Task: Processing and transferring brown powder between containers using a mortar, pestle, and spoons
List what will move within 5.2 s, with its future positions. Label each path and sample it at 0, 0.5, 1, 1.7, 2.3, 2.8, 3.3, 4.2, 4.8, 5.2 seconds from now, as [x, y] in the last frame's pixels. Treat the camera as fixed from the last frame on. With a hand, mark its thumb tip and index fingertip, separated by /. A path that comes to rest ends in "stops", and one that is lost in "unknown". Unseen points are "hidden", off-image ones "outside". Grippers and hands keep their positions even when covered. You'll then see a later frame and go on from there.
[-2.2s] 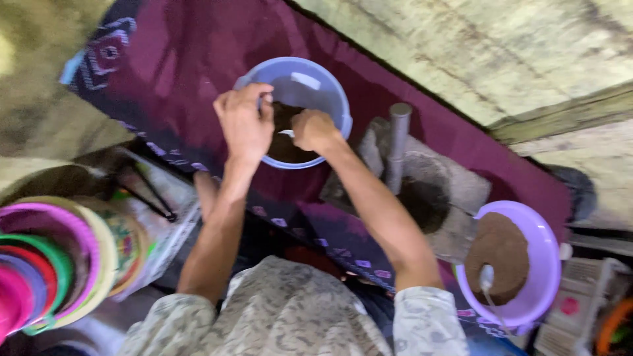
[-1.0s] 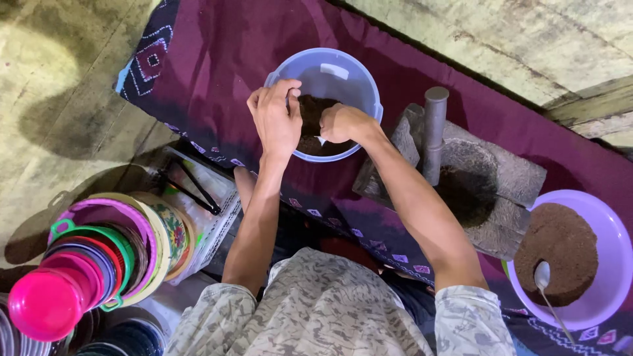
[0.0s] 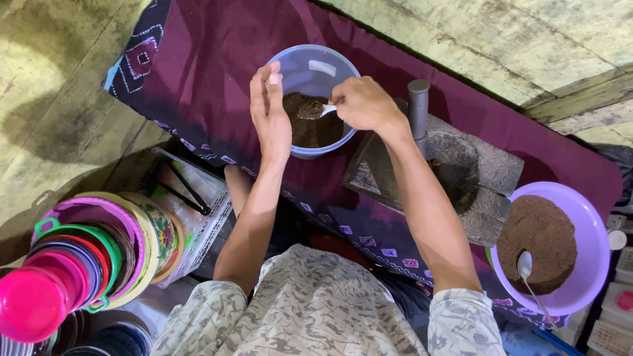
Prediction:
white plastic spoon: [324, 109] [372, 113] [461, 148] [469, 177] [446, 182] [446, 177] [476, 165] [292, 107] [306, 110] [311, 125]
left hand: [273, 78]/[278, 65] [318, 82]/[335, 73] [409, 104]/[426, 97] [462, 151]/[467, 139] [437, 153]/[445, 156] [432, 151]/[441, 155] [374, 120]/[382, 120] [267, 94]/[279, 64] [270, 95]/[282, 66] [271, 82]/[283, 66]
right hand: [352, 108]/[332, 112] [402, 111]/[377, 118] [497, 155]/[465, 150] [485, 194]/[477, 183] [461, 194]/[456, 195] [458, 192]/[458, 190] [498, 182]/[487, 177] [303, 105]/[300, 111] [316, 101]/[313, 106] [326, 128]/[329, 131]

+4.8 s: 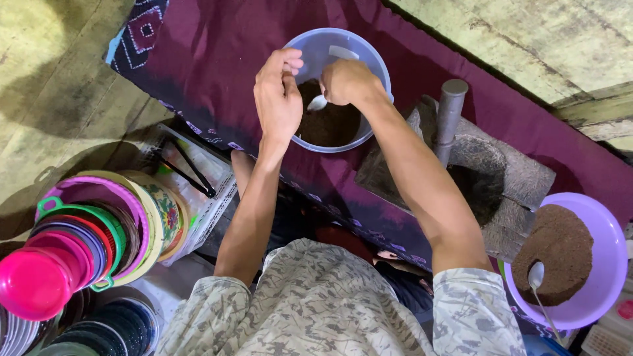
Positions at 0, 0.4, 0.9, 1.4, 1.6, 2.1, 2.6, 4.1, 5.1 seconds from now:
white plastic spoon: [320, 101] [324, 118] [331, 123] [330, 102] [336, 94] [353, 77] [396, 91] [496, 181] [458, 174]
left hand: [283, 87]/[298, 56] [285, 73]/[300, 56] [285, 76]/[301, 57] [286, 59]/[296, 54] [281, 54]/[298, 53] [287, 45]/[309, 31] [324, 54]/[356, 39] [457, 133]/[465, 140] [442, 135]/[425, 109]
right hand: [332, 91]/[327, 96] [341, 122]/[343, 126] [335, 118]/[344, 127] [352, 92]/[355, 99] [366, 90]/[363, 96] [385, 78]/[369, 85] [436, 98]/[429, 100] [515, 198]/[508, 180] [477, 185]/[469, 181]

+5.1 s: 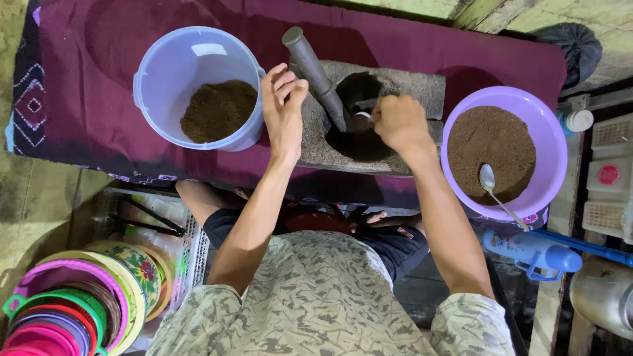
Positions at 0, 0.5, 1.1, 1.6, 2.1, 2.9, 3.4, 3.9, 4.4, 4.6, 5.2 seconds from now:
white plastic spoon: [365, 115] [387, 111] [368, 105] [367, 124] [359, 124] [354, 125] [349, 139] [375, 144] [362, 136] [358, 137] [388, 23]
gray cylindrical pestle: [318, 81] [321, 92] [303, 134] [334, 129] [308, 140] [281, 126] [285, 129] [283, 130] [286, 135] [290, 138] [338, 139]
left hand: [304, 83]/[285, 66] [337, 69]/[335, 79] [330, 119]/[318, 133] [364, 124]/[364, 116] [346, 137]/[318, 154] [294, 120]/[287, 138] [293, 123]/[287, 139] [296, 125]/[290, 142] [302, 129]/[293, 147] [306, 130]/[298, 148] [374, 138]/[362, 147]
right hand: [384, 117]/[378, 117] [400, 113]/[403, 116] [383, 110]/[384, 110] [383, 138]/[384, 134] [371, 126]/[375, 128] [366, 125]/[368, 126] [357, 143]/[359, 143] [391, 144]/[393, 143] [375, 135]/[376, 134] [372, 138]/[371, 134] [399, 37]/[402, 47]

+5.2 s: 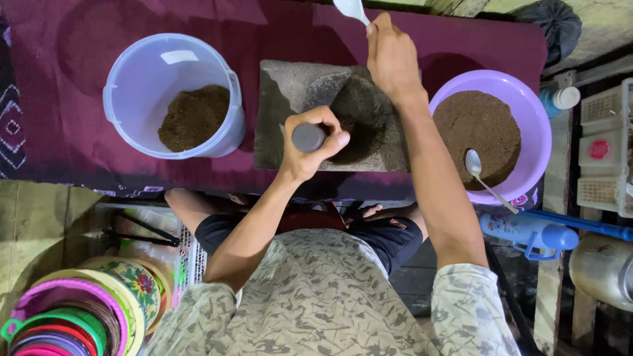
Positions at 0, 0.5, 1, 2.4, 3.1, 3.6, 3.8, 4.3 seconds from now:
white plastic spoon: [358, 14] [347, 28] [347, 25] [347, 24] [347, 27] stops
gray cylindrical pestle: [313, 136] [309, 140] [315, 146] [334, 141] [321, 156] [310, 151] [302, 149] [316, 156]
left hand: [348, 132]/[337, 142] [340, 127]/[322, 147] [346, 139]/[328, 155] [369, 134]/[346, 150] [362, 158]/[331, 167] [342, 154]/[337, 159] [341, 154]/[327, 165] [355, 151]/[339, 166]
right hand: [371, 27]/[375, 37] [360, 41]/[365, 47] stops

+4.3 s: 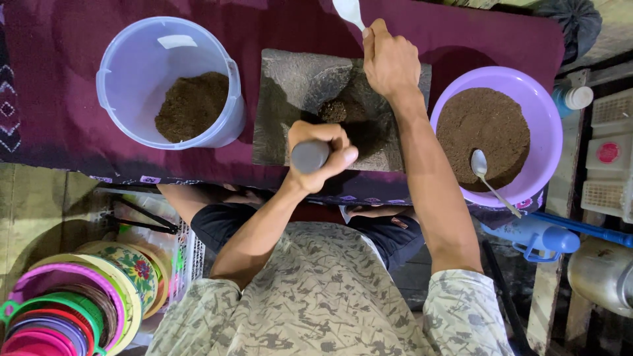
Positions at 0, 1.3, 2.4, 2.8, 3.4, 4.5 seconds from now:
left hand: [356, 150]/[339, 164] [357, 148]/[329, 162] [349, 158]/[330, 170] [347, 162]/[333, 173] [361, 152]/[341, 164] [357, 158]/[326, 167]

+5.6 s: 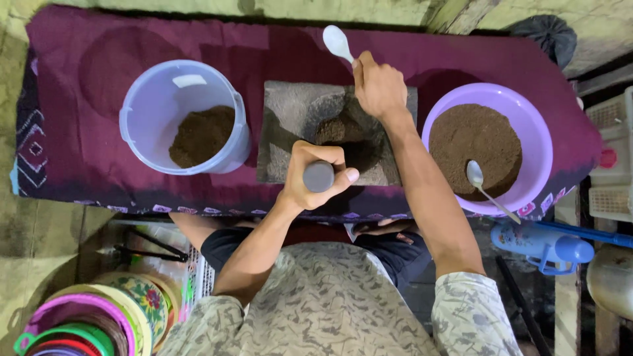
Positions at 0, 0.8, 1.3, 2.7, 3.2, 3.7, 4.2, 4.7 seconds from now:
gray cylindrical pestle: [319, 173] [302, 171] [295, 152] [306, 151] [299, 167] [295, 166] [295, 164] [297, 154]
left hand: [357, 172]/[330, 183] [338, 164]/[321, 178] [331, 151]/[319, 171] [338, 139]/[315, 158] [329, 153]/[305, 171] [327, 154]/[300, 171] [329, 150]/[305, 173] [327, 136]/[310, 164]

